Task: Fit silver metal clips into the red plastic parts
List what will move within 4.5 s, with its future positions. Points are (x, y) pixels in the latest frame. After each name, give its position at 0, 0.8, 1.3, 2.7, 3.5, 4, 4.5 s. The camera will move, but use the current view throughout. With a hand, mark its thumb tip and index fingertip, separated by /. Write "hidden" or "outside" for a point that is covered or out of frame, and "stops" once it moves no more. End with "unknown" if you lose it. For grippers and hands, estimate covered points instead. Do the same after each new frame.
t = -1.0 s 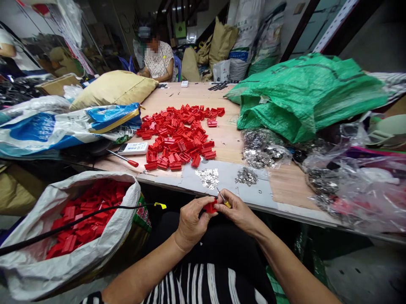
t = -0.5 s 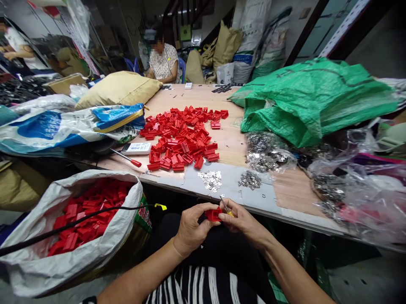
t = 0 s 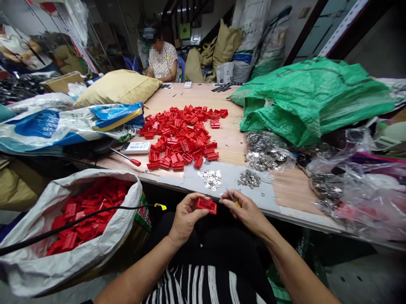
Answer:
red plastic part: (206, 205) (199, 196) (202, 198) (196, 185) (196, 187) (191, 192) (188, 196)
small yellow-handled screwdriver: (232, 201) (221, 196) (220, 201) (207, 191) (209, 189) hidden hidden
left hand: (209, 211)/(204, 198) (199, 196)/(198, 182) (202, 197)/(202, 185) (201, 191)/(203, 179) (203, 192)/(201, 182) (188, 185)/(190, 187) (184, 189)/(186, 192)
right hand: (222, 201)/(222, 202) (215, 195)/(213, 195) (211, 202)/(209, 205) (209, 192)/(204, 191) (209, 190)/(205, 189) (202, 196)/(194, 184) (197, 192)/(190, 193)

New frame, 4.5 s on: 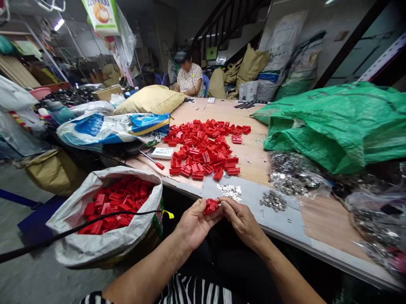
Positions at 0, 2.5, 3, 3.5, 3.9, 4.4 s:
red plastic part: (218, 174) hidden hidden (214, 215) (215, 222) (214, 220)

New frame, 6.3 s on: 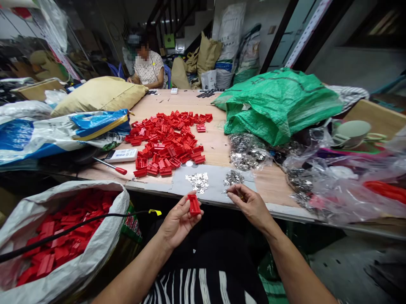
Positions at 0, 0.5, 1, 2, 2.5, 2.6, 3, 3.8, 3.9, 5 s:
red plastic part: (193, 204) (204, 207) (200, 206) (199, 208) (200, 208) (200, 207) (199, 205) (202, 215) (202, 215) (204, 225)
small yellow-handled screwdriver: (240, 193) (224, 200) (223, 201) (261, 197) (260, 197) (258, 199) (236, 204) hidden hidden hidden
left hand: (192, 201)/(195, 192) (201, 204)/(205, 195) (199, 203)/(203, 195) (197, 205)/(200, 198) (198, 206)/(200, 198) (199, 206)/(198, 195) (196, 204)/(199, 195) (199, 207)/(207, 208) (199, 207)/(206, 209) (206, 213)/(209, 203)
right hand: (229, 192)/(229, 192) (214, 202)/(212, 200) (213, 204)/(209, 202) (246, 194)/(245, 190) (244, 193)/(244, 192) (241, 194)/(242, 194) (221, 202)/(221, 202) (211, 206)/(206, 209) (211, 206)/(206, 209) (207, 214)/(212, 215)

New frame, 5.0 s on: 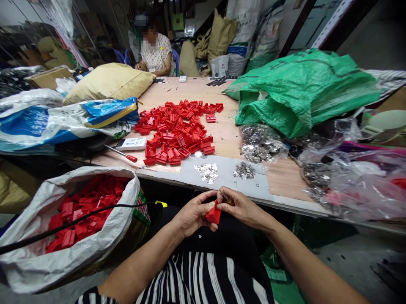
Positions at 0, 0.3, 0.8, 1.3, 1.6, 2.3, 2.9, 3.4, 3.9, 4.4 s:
red plastic part: (214, 214) (213, 195) (212, 201) (210, 207) (199, 193) (188, 187) (189, 182) (191, 180) (188, 178) (189, 175)
small yellow-handled screwdriver: hidden (231, 192) (229, 197) (225, 207) (222, 191) (215, 184) (209, 178) (206, 179) (203, 180) (200, 181)
left hand: (216, 202)/(219, 193) (212, 195)/(213, 186) (216, 206)/(216, 196) (213, 215)/(213, 203) (201, 198)/(199, 187) (193, 189)/(188, 182) (192, 183)/(188, 173) (193, 181)/(191, 170) (193, 181)/(191, 170) (193, 180)/(194, 169)
right hand: (217, 204)/(221, 205) (218, 193)/(224, 195) (216, 199)/(218, 194) (216, 208)/(213, 201) (210, 193)/(210, 190) (207, 176)/(207, 177) (203, 179)/(199, 180) (202, 185)/(194, 186) (204, 180)/(196, 175) (200, 182)/(195, 181)

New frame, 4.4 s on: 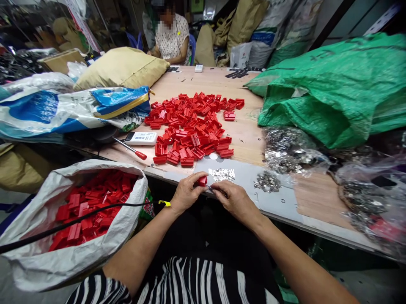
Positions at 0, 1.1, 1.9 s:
red plastic part: (202, 181) (201, 184) (203, 198)
left hand: (207, 187)/(209, 175) (207, 189)/(206, 179) (198, 189)/(201, 189)

